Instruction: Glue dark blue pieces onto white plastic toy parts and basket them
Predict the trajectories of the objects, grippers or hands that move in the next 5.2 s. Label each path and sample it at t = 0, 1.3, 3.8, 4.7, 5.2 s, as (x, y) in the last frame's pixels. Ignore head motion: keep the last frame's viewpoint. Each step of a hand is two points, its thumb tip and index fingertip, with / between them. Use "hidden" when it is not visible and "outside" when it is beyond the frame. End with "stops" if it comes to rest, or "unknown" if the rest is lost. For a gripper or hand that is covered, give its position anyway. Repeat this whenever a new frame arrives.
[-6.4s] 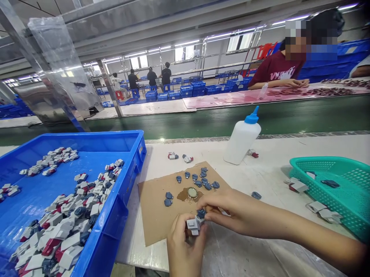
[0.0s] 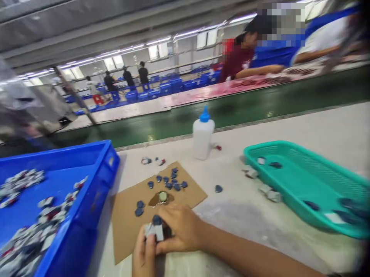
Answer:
white plastic toy part: (154, 232) (155, 239) (159, 216) (171, 231) hidden
dark blue plastic piece: (157, 220) (158, 227) (156, 225) (161, 226) hidden
left hand: (152, 229)/(154, 224) (158, 234)/(162, 241) (134, 205)/(143, 192) (154, 236)/(156, 221) unknown
right hand: (148, 250)/(156, 224) (153, 271)/(156, 224) (159, 213)/(149, 208) (171, 220)/(159, 219) (209, 232)/(197, 213)

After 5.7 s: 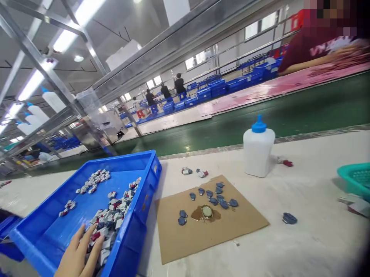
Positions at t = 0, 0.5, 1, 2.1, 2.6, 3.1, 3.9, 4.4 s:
white toy part with red end: hidden hidden outside (192, 231) (190, 235) (192, 232) (199, 235) (199, 233)
dark blue plastic piece: hidden hidden outside (205, 212) (206, 210) (199, 219) (206, 210) (201, 212)

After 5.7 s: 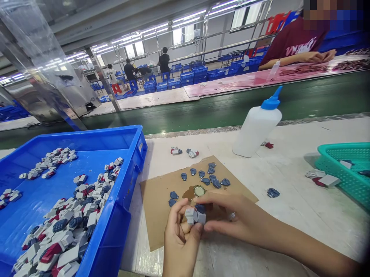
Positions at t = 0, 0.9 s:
white toy part with red end: (195, 216) (217, 251)
dark blue plastic piece: (200, 208) (218, 238)
left hand: (200, 219)/(186, 201) (220, 257)/(206, 237)
right hand: (204, 225)/(194, 205) outside/(204, 228)

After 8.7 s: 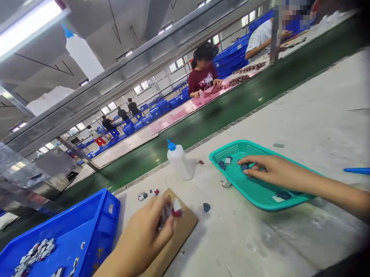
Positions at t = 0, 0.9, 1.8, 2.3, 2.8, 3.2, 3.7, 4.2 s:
white plastic toy part: (168, 212) (182, 193) (124, 258) (133, 256) (136, 255) (139, 254) (143, 255) (140, 253)
dark blue plastic piece: (245, 167) (293, 203) (164, 239) (147, 230) (146, 233) (133, 239) (134, 246) (138, 243)
white and red toy part: (176, 209) (199, 197) stops
left hand: (170, 211)/(170, 207) (182, 189)/(181, 192) (127, 253)/(129, 252) (135, 254)/(138, 249) (138, 255)/(142, 252) (141, 254)/(145, 250) (146, 254)/(148, 250) (143, 254)/(142, 242)
right hand: (242, 169)/(237, 165) (293, 205)/(279, 193) (157, 245)/(163, 238) (147, 230)/(150, 230) (147, 231)/(150, 231) (131, 240)/(136, 234) (132, 248)/(138, 244) (144, 267)/(138, 235)

